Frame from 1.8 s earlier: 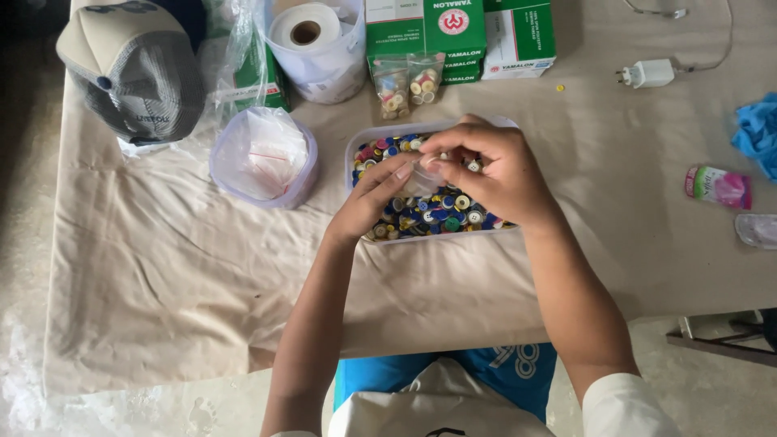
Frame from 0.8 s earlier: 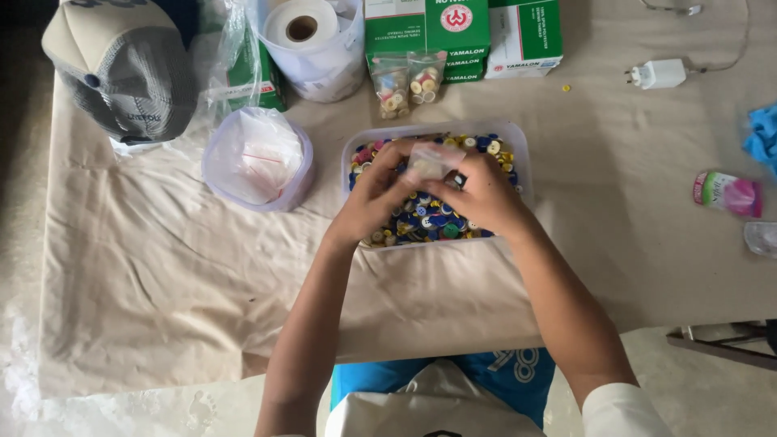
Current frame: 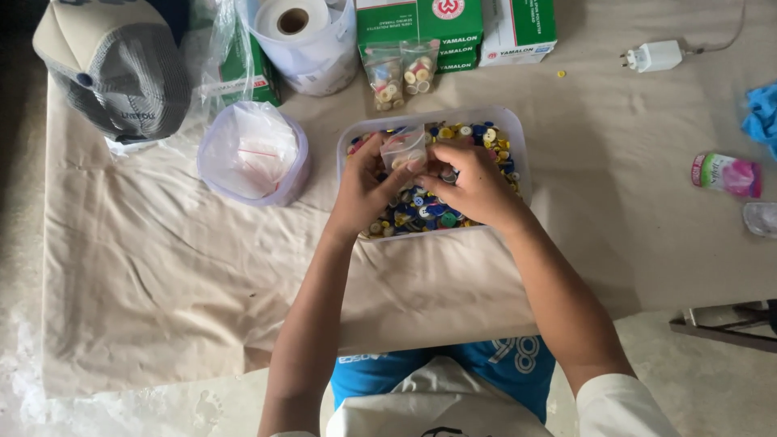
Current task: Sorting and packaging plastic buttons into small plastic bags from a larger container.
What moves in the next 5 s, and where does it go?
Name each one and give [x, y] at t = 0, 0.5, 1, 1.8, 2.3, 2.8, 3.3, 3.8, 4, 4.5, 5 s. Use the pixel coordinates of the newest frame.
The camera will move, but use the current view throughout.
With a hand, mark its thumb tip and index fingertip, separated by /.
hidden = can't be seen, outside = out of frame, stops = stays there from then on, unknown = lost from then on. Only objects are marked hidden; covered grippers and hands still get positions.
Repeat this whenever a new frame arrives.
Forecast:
small zip bag of cream buttons: [406, 149] [384, 151] [367, 139] [326, 158] [344, 159] [353, 160] [366, 161] [375, 155] [365, 158] [359, 149] [371, 152]
left hand: [412, 162]/[407, 155] [404, 151]/[395, 155] [373, 132]/[372, 128] [295, 132]/[358, 101] [323, 138]/[357, 130] [336, 141]/[366, 139] [358, 145]/[371, 150] [368, 138]/[371, 130] [362, 137]/[365, 133] [340, 146]/[344, 109] [359, 134]/[370, 107]
right hand: [419, 176]/[423, 174] [441, 150]/[440, 141] [440, 158]/[430, 152] [425, 162]/[412, 159] [410, 201]/[413, 154] [426, 167]/[408, 146] [429, 156]/[417, 142] [451, 140]/[435, 116] [430, 185]/[422, 170] [444, 151]/[442, 131] [436, 160]/[426, 155]

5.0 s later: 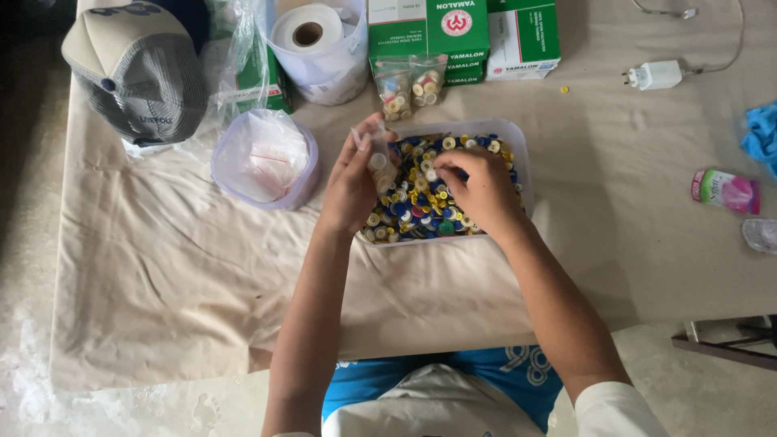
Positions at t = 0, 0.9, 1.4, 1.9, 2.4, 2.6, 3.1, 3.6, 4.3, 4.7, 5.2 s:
small zip bag of cream buttons: [379, 159] [385, 169] [382, 159] [422, 174] [427, 185] [420, 173] [414, 152] [411, 162] [425, 160] [430, 162] [429, 167]
cream plastic button: hidden [436, 158] [446, 145] [434, 172] hidden hidden hidden hidden hidden hidden hidden
left hand: [368, 142]/[379, 116] [371, 142]/[396, 125] [364, 143]/[387, 129] [426, 182]/[439, 160] [438, 193]/[451, 175] [418, 167]/[441, 160] [398, 158]/[416, 138] [431, 180]/[412, 175] [432, 168]/[432, 162] [422, 163]/[423, 164] [422, 167]/[424, 163]
right hand: [441, 168]/[432, 163] [441, 159]/[436, 157] [457, 143]/[449, 137] [444, 158]/[435, 146] [436, 166]/[426, 161] [456, 161]/[444, 144] [424, 182]/[429, 178] [416, 195]/[424, 188] [422, 177]/[427, 162] [437, 159]/[445, 173] [435, 160]/[440, 136]

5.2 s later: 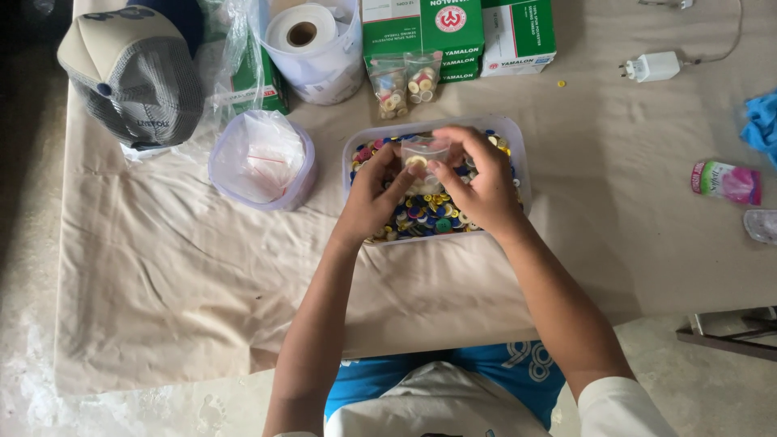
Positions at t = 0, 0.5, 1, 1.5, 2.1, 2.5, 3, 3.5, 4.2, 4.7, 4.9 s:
small zip bag of cream buttons: [424, 165] [428, 174] [419, 165] [442, 128] [428, 87] [424, 87] stops
left hand: [417, 165]/[419, 161] [429, 177]/[426, 164] [419, 167]/[416, 163] [416, 160]/[413, 148] [418, 164]/[418, 167] [417, 164]/[418, 166] [417, 165]/[419, 167] [410, 161]/[413, 162] [314, 167]/[255, 148] [255, 222]/[257, 211] [237, 195]/[239, 198]
right hand: [429, 158]/[434, 134] [440, 155]/[440, 158] [467, 135]/[464, 132] [456, 136]/[463, 126] [440, 94]/[440, 89] [435, 87]/[434, 90] [418, 93]/[419, 93] [424, 124]/[422, 123] [427, 196]/[431, 180] stops

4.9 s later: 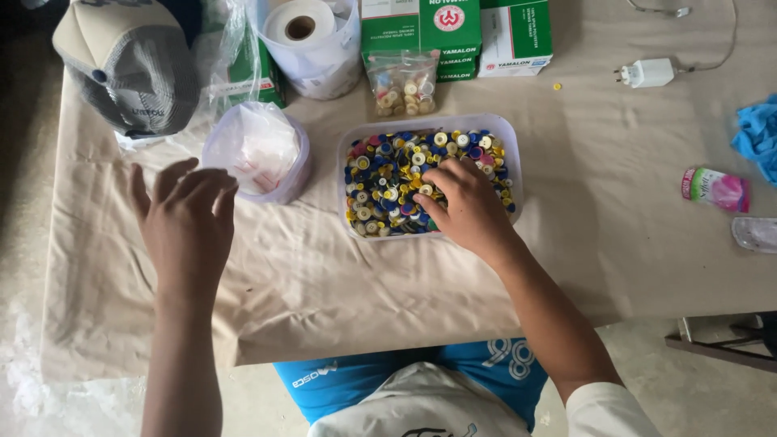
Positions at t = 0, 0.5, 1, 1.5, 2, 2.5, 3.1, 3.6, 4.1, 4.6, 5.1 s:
empty clear zip bag: hidden [383, 176] [432, 168] [422, 169] [421, 162] [414, 165] [414, 160] [407, 165] [416, 157] [430, 187] [431, 187]
left hand: [230, 186]/[233, 189] [371, 185]/[377, 177] [411, 162]/[414, 144] [397, 157]/[395, 155] [390, 148]/[371, 137] [445, 200]/[426, 192] [435, 188]/[430, 187] [435, 189]/[428, 187] [434, 191]/[427, 189] [458, 223]/[445, 150] [451, 210]/[443, 153]
right hand: [418, 196]/[427, 182] [434, 177]/[435, 146] [453, 165]/[465, 142] [454, 163]/[454, 157] [457, 164]/[454, 158] [440, 181]/[440, 174] [438, 187]/[437, 180] [436, 183]/[435, 179] [431, 187]/[431, 175] [445, 183]/[438, 177] [447, 178]/[441, 169]

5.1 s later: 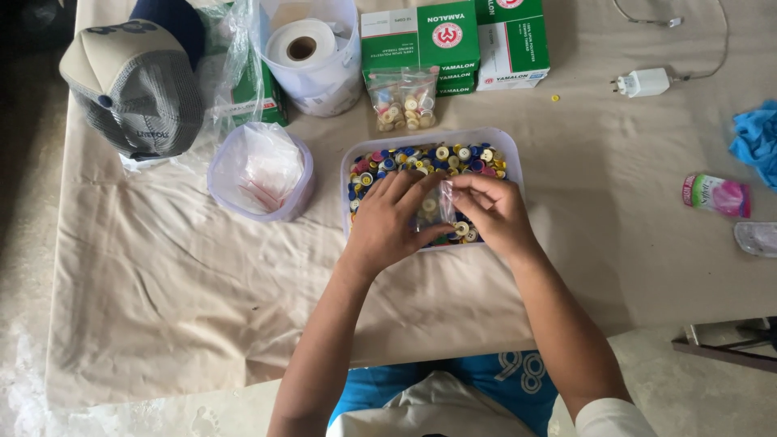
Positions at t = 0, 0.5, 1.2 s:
right hand: [450, 194]/[444, 186] [446, 200]/[443, 197] [444, 206]/[437, 200]

